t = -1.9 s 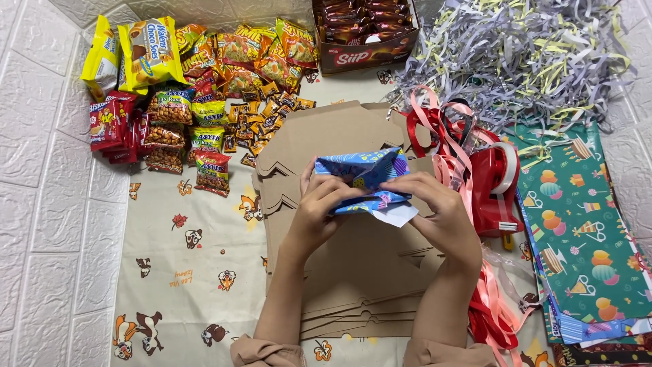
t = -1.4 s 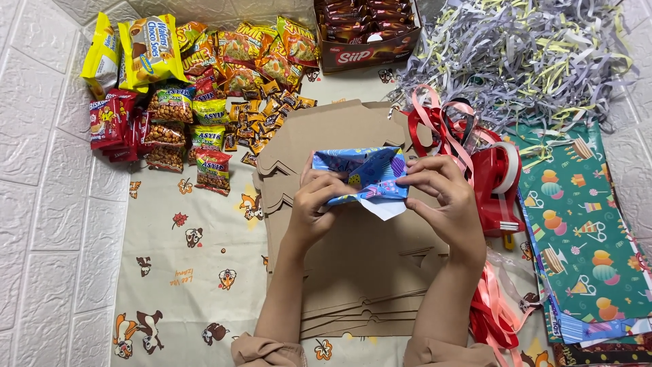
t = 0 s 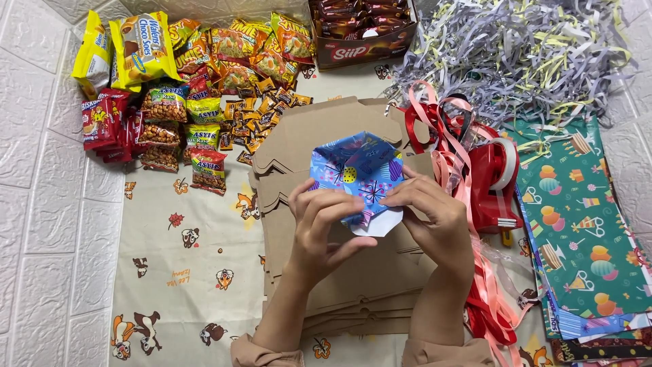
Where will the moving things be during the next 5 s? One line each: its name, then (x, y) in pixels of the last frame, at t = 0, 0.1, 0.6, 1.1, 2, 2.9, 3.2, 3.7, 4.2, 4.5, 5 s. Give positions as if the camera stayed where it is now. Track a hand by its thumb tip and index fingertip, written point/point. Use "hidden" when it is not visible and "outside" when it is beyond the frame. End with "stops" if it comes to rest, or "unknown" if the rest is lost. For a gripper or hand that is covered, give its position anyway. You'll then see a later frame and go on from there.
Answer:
left hand: (379, 244)/(361, 203) (375, 237)/(358, 224) (359, 222)/(353, 221) (375, 249)/(351, 215) (375, 231)/(375, 225) (365, 224)/(362, 224) (366, 223)/(360, 225) (365, 216)/(355, 216) (355, 224)/(354, 229) stops
right hand: (389, 201)/(382, 206) (388, 200)/(382, 207) (383, 209)/(378, 211) (389, 202)/(386, 215) (394, 203)/(385, 214) (384, 203)/(394, 186) (377, 206)/(376, 207) (371, 220)/(368, 214) (370, 214)/(370, 219) (371, 212)/(370, 226) (371, 208)/(366, 221)

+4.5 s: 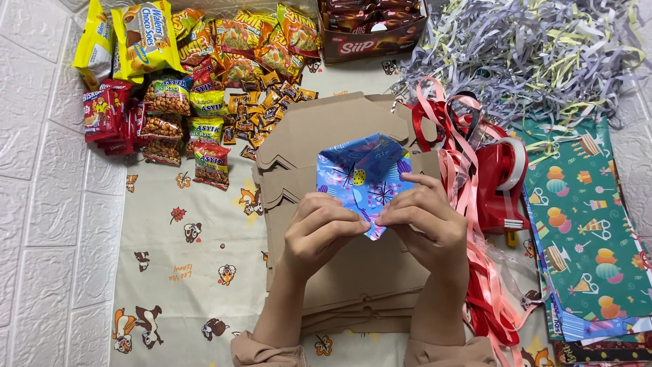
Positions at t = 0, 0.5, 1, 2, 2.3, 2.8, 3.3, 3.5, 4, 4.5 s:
box wrapped in blue patterned paper: (364, 180) (363, 179) (360, 177) (367, 182) (366, 177) (360, 173) (363, 171) (364, 173) (366, 182) (369, 206)
left hand: (365, 222)/(365, 230) (366, 222)/(364, 230) (366, 216)/(366, 219) (374, 216)/(377, 210) (343, 212)/(338, 202) (333, 190)/(329, 188) (352, 198)/(348, 193) (357, 210)/(358, 202) (329, 176)/(331, 151) (341, 185)/(346, 177)
right hand: (379, 212)/(379, 226) (380, 208)/(375, 221) (381, 201)/(372, 216) (372, 211)/(377, 209) (378, 192)/(382, 190) (393, 191)/(398, 181) (390, 190)/(391, 188) (389, 196)/(389, 196) (397, 170)/(404, 140) (396, 185)/(389, 174)

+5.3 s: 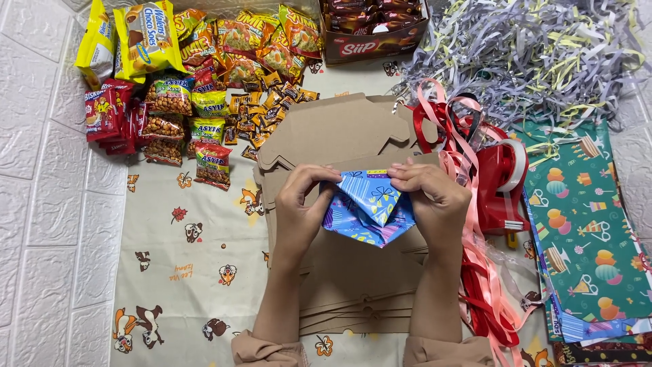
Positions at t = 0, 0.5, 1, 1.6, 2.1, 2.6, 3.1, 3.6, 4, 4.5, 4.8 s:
box wrapped in blue patterned paper: (369, 205) (369, 202) (372, 202) (371, 204) (373, 202) (370, 192) (371, 188) (370, 185) (373, 185) (375, 195) (376, 194)
left hand: (335, 185)/(340, 181) (326, 177)/(329, 175) (329, 179)/(356, 186) (344, 191)/(364, 195) (346, 200)/(366, 213) (367, 215)/(357, 214) (354, 226)/(337, 209) (343, 201)/(329, 208) (344, 193)/(330, 205) (358, 206)/(366, 193) (354, 201)/(371, 171)
right hand: (396, 172)/(391, 188) (397, 169)/(392, 185) (402, 174)/(388, 186) (384, 250)/(382, 243) (380, 233)/(381, 231) (386, 202)/(384, 202) (391, 189)/(389, 193) (382, 181)/(383, 184) (389, 173)/(400, 178) (389, 178)/(398, 186) (385, 175)/(396, 182)

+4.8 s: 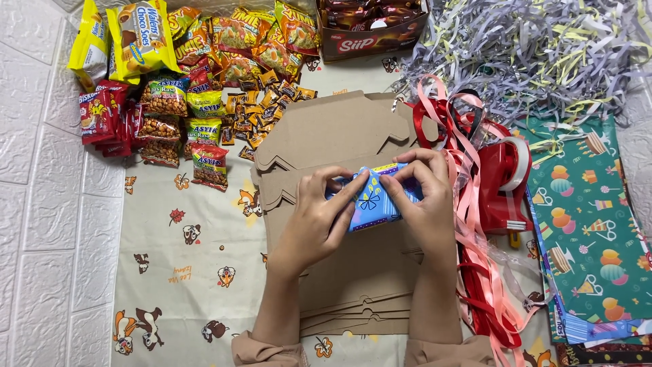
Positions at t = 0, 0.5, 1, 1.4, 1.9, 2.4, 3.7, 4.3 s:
box wrapped in blue patterned paper: (374, 197) (372, 193) (358, 207) (351, 221) (347, 231) (364, 195) (356, 189) (352, 191)
left hand: (352, 205)/(369, 173) (341, 205)/(354, 168) (330, 214)/(331, 187) (312, 233)/(322, 208) (311, 258)/(326, 234) (348, 232)/(358, 207) (362, 206)/(321, 149) (361, 203)/(314, 153)
right hand: (383, 177)/(395, 184) (430, 197)/(430, 187) (341, 269)/(388, 208) (362, 253)/(354, 238) (323, 290)/(361, 240) (381, 218)/(384, 194) (361, 176)/(354, 161) (352, 173)/(338, 173)

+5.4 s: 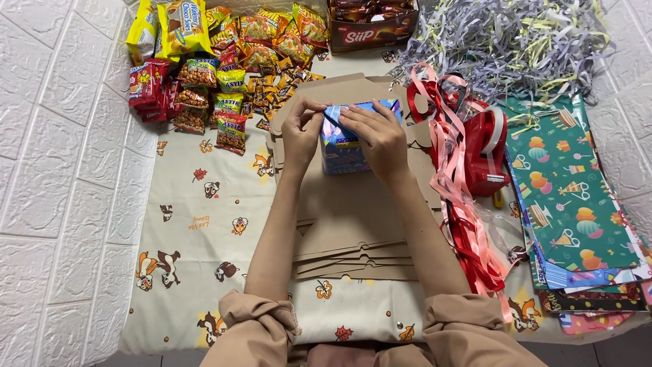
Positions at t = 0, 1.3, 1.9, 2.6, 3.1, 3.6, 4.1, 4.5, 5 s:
left hand: (322, 115)/(326, 112) (360, 135)/(368, 132) (357, 129)/(359, 134) (357, 131)/(355, 138) (363, 142)/(357, 134) (359, 143)/(354, 128) (359, 146)/(346, 132) (357, 142)/(346, 123) (357, 141)/(351, 125)
right hand: (348, 123)/(338, 119) (371, 141)/(362, 143) (360, 156)/(362, 145) (360, 145)/(361, 141) (366, 145)/(369, 125) (374, 141)/(374, 133) (358, 136)/(357, 130) (356, 123)/(358, 121) (366, 129)/(358, 124)

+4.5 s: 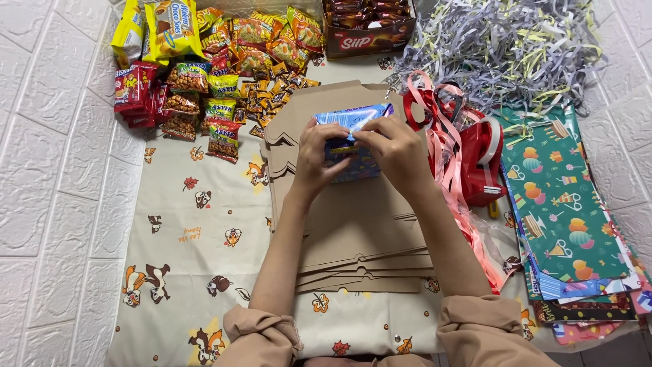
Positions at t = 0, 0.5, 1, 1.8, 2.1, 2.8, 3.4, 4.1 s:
left hand: (356, 155)/(346, 137) (356, 155)/(350, 139) (357, 157)/(355, 144) (358, 156)/(356, 155) (362, 159)/(362, 157) (361, 157)/(360, 156) (360, 160)/(356, 155) (356, 164)/(350, 156)
right hand: (356, 138)/(358, 136) (366, 144)/(358, 140) (367, 148)/(365, 149) (508, 149)/(508, 138) (496, 174)/(500, 178) (493, 183)/(497, 191) (494, 201)/(490, 206) (463, 190)/(499, 147)

